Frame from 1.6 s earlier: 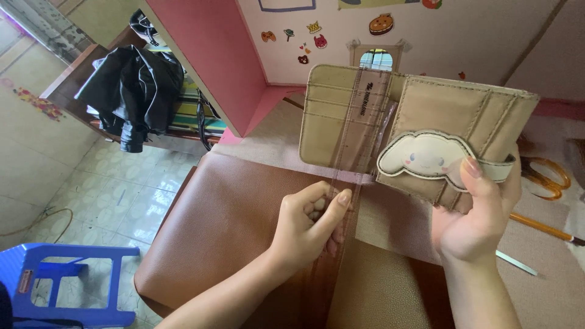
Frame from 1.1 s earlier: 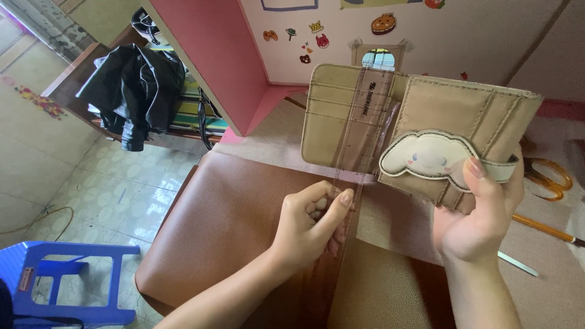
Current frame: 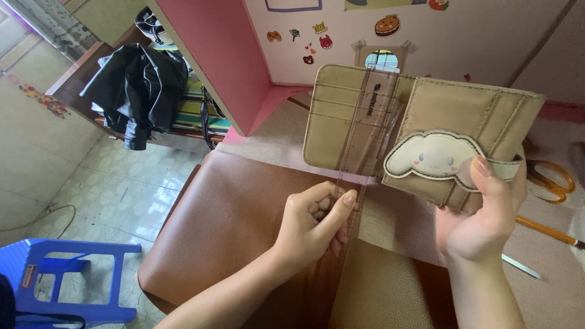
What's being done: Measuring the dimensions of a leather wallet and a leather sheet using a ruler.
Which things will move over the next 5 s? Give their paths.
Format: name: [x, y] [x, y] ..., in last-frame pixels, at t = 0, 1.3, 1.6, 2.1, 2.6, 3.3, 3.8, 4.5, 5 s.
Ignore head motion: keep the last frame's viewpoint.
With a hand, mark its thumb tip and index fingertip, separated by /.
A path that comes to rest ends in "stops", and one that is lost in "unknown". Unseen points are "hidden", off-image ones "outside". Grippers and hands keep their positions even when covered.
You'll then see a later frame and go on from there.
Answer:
beige wallet with white cartoon patch: [419, 134] [428, 133] [426, 138] [416, 141] [397, 150] [419, 137] stops
transparent pink ruler: [349, 190] [312, 179] [311, 180] [311, 178] [312, 179] [336, 197] [352, 201] stops
left hand: [352, 197]/[336, 221] [310, 176]/[316, 201] [304, 170]/[314, 204] [308, 169]/[313, 192] [307, 163]/[308, 185] [342, 186]/[343, 206] [358, 201]/[348, 221] [360, 204]/[354, 221] [360, 204]/[360, 218]
right hand: [478, 168]/[497, 122] [491, 170]/[503, 130] [496, 171]/[495, 144] [498, 158]/[485, 150] [468, 153]/[460, 152] [491, 160]/[487, 141] [488, 165]/[485, 140] [491, 173]/[495, 135] [493, 172]/[498, 132]

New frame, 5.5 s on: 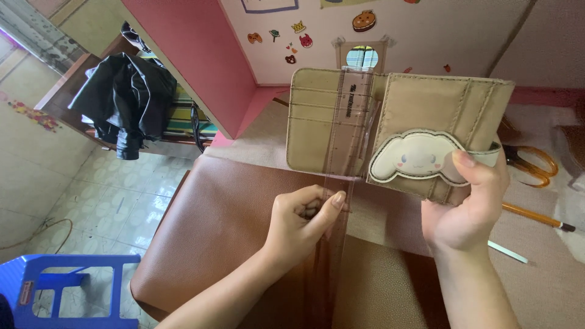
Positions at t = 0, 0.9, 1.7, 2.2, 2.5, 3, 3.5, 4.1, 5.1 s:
transparent pink ruler: [337, 195] [337, 195] [337, 196] [339, 197] [340, 197] [340, 200] [337, 198] [326, 191] [331, 192]
left hand: [341, 199]/[342, 213] [341, 198]/[337, 216] [342, 199]/[341, 213] [343, 200]/[343, 214] [343, 200]/[338, 217] [346, 200]/[345, 215] [342, 198]/[336, 217] [328, 191]/[350, 178] [331, 190]/[351, 201]
right hand: [462, 159]/[460, 126] [462, 159]/[459, 126] [466, 158]/[455, 131] [477, 157]/[457, 146] [488, 150]/[469, 140] [482, 146]/[473, 143] [475, 150]/[463, 142] [457, 147]/[464, 129] [458, 150]/[456, 130]

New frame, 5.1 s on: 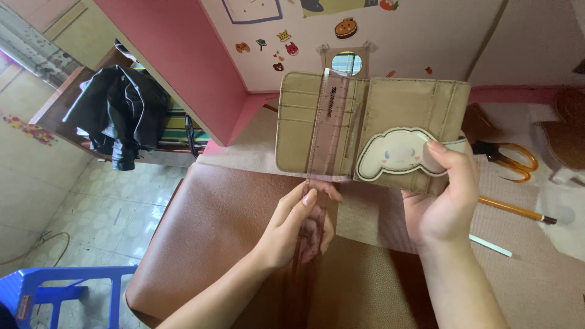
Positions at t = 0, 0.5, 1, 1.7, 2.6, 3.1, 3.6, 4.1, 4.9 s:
left hand: [315, 191]/[336, 202] [319, 191]/[345, 186] [319, 192]/[345, 189] [320, 193]/[317, 206] [319, 200]/[301, 210] [318, 199]/[307, 209] [320, 202]/[313, 208] [321, 202]/[314, 200] [322, 202]/[323, 186]
right hand: [434, 148]/[432, 129] [433, 149]/[430, 123] [433, 151]/[428, 134] [440, 156]/[434, 123] [445, 163]/[444, 122] [444, 163]/[442, 122] [443, 167]/[445, 126] [442, 166]/[442, 127] [438, 163]/[435, 131]

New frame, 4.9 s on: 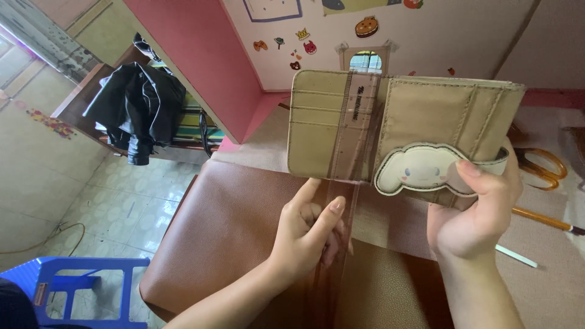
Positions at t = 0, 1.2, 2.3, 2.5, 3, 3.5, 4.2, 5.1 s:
left hand: [341, 202]/[341, 187] [338, 202]/[339, 200] [339, 204]/[336, 209] [340, 205]/[335, 211] [340, 206]/[334, 213] [337, 205]/[341, 198] [338, 206]/[332, 215] [334, 204]/[354, 202]
right hand: [467, 167]/[464, 132] [465, 168]/[464, 133] [469, 172]/[472, 129] [471, 172]/[473, 127] [474, 175]/[475, 121] [475, 175]/[475, 127] [481, 170]/[474, 122] [420, 157]/[466, 122]

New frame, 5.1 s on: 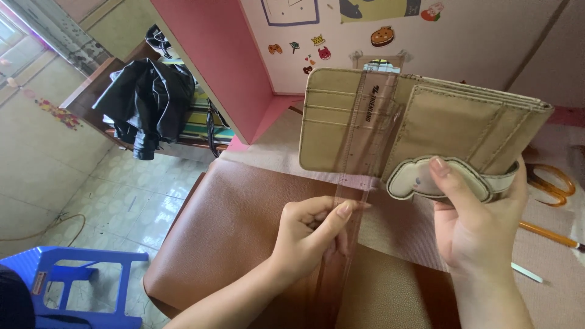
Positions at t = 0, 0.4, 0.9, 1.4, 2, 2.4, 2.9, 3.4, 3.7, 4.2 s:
beige wallet with white cartoon patch: [412, 134] [417, 138] [413, 142] [406, 145] [408, 145] [413, 143] [418, 142] [414, 142] [413, 143] [418, 139]
left hand: [348, 207]/[366, 206] [352, 210]/[365, 192] [351, 207]/[364, 191] [352, 205]/[361, 195] [353, 206]/[362, 194] [353, 205]/[362, 188] [351, 208]/[361, 186] [351, 206]/[361, 187] [350, 205]/[361, 186] [354, 208]/[366, 189]
right hand: [436, 165]/[483, 134] [450, 158]/[492, 130] [449, 155]/[476, 139] [449, 156]/[468, 140] [456, 158]/[478, 146] [461, 162]/[487, 139] [463, 163]/[493, 133] [460, 163]/[488, 136] [458, 164]/[488, 137] [463, 161]/[493, 137]

